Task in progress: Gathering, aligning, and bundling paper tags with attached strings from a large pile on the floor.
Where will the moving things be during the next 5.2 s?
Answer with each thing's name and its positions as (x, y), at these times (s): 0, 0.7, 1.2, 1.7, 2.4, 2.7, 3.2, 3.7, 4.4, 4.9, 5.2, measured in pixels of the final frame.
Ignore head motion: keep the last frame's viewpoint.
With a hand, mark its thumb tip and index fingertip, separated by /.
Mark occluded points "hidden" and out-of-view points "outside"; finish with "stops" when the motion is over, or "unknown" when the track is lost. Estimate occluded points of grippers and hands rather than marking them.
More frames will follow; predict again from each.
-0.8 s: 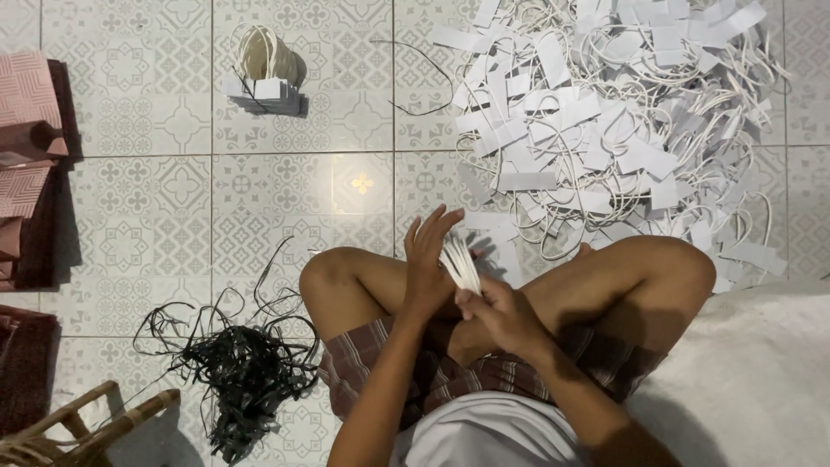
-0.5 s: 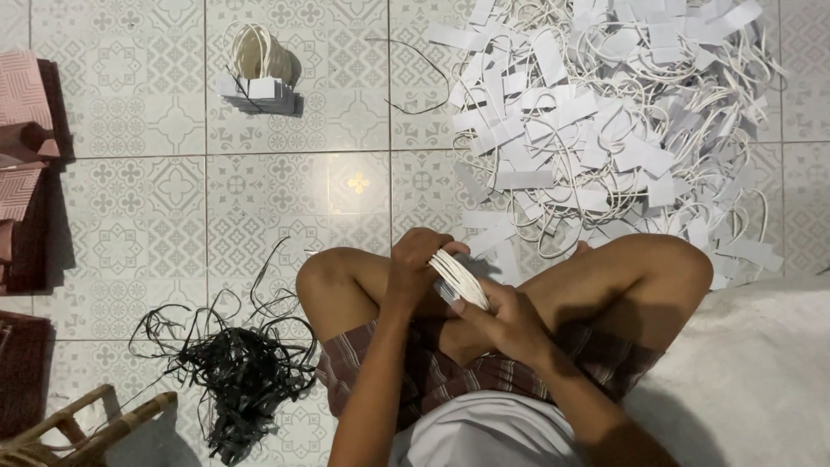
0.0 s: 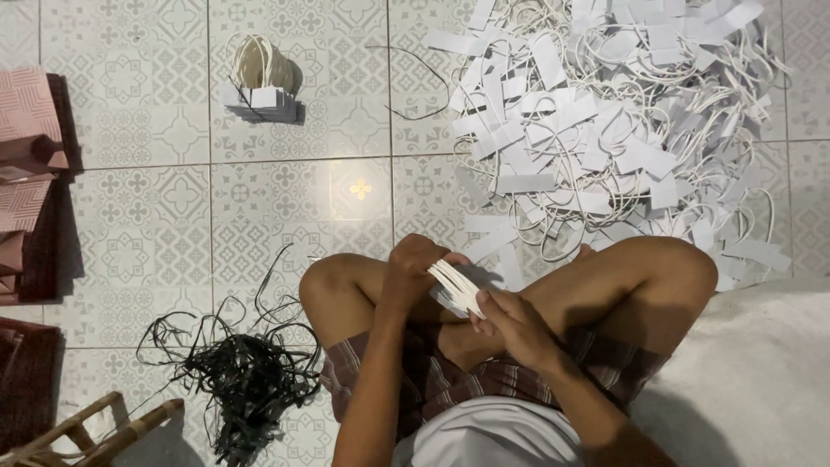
bundle of white paper tags with string loops: (454, 288) (461, 286) (480, 250) (469, 231) (450, 252) (444, 250) (437, 247) (440, 247) (438, 245) stops
left hand: (466, 253)/(450, 263) (469, 255)/(449, 262) (475, 252)/(458, 221) (462, 234)/(439, 217) (442, 231)/(442, 219) (423, 224)/(428, 225) (421, 212)/(427, 210) (431, 218)/(426, 213) (441, 222)/(430, 209) (391, 213)/(407, 231) (398, 216)/(410, 206)
right hand: (478, 289)/(476, 329) (484, 279)/(483, 313) (520, 239)/(512, 270) (519, 207)/(516, 229) (477, 242)/(478, 224) (471, 236)/(473, 223) (447, 282)/(450, 233) (447, 278)/(451, 231) (441, 287)/(446, 235) (542, 251)/(534, 234) (535, 259)/(534, 249)

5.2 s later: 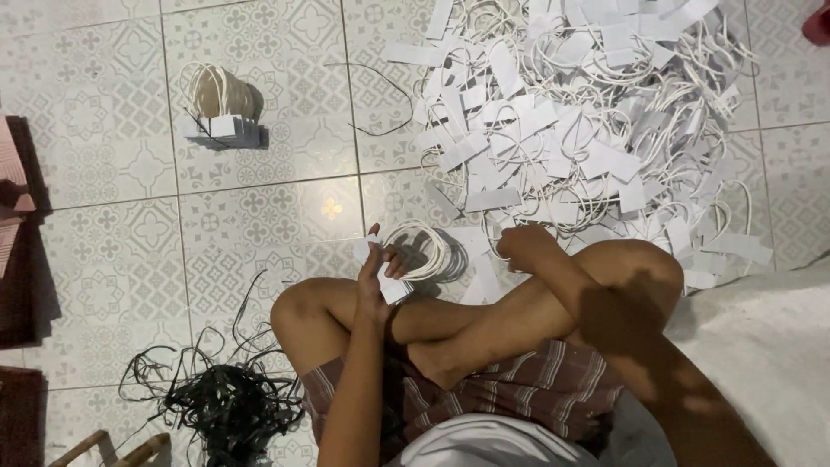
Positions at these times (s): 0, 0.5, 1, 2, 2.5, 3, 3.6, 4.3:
bundle of white paper tags with string loops: (410, 259) (417, 253) (419, 252) (428, 268) (422, 270) (428, 273) (429, 276) (439, 283)
single white paper tag with string loop: hidden (525, 209) (530, 186) hidden hidden hidden hidden hidden
left hand: (366, 240)/(379, 228) (371, 234)/(401, 235) (382, 233)/(404, 227) (424, 254)/(424, 232) (394, 248)/(409, 241) (404, 250)/(418, 252) (400, 237)/(415, 259) (417, 246)/(428, 271)
right hand: (517, 267)/(515, 258) (530, 194)/(524, 191) (517, 196)/(516, 193) (438, 268)/(443, 227) (454, 253)/(443, 239) (460, 241)/(445, 236) (444, 261)/(437, 238) (461, 257)/(454, 259)

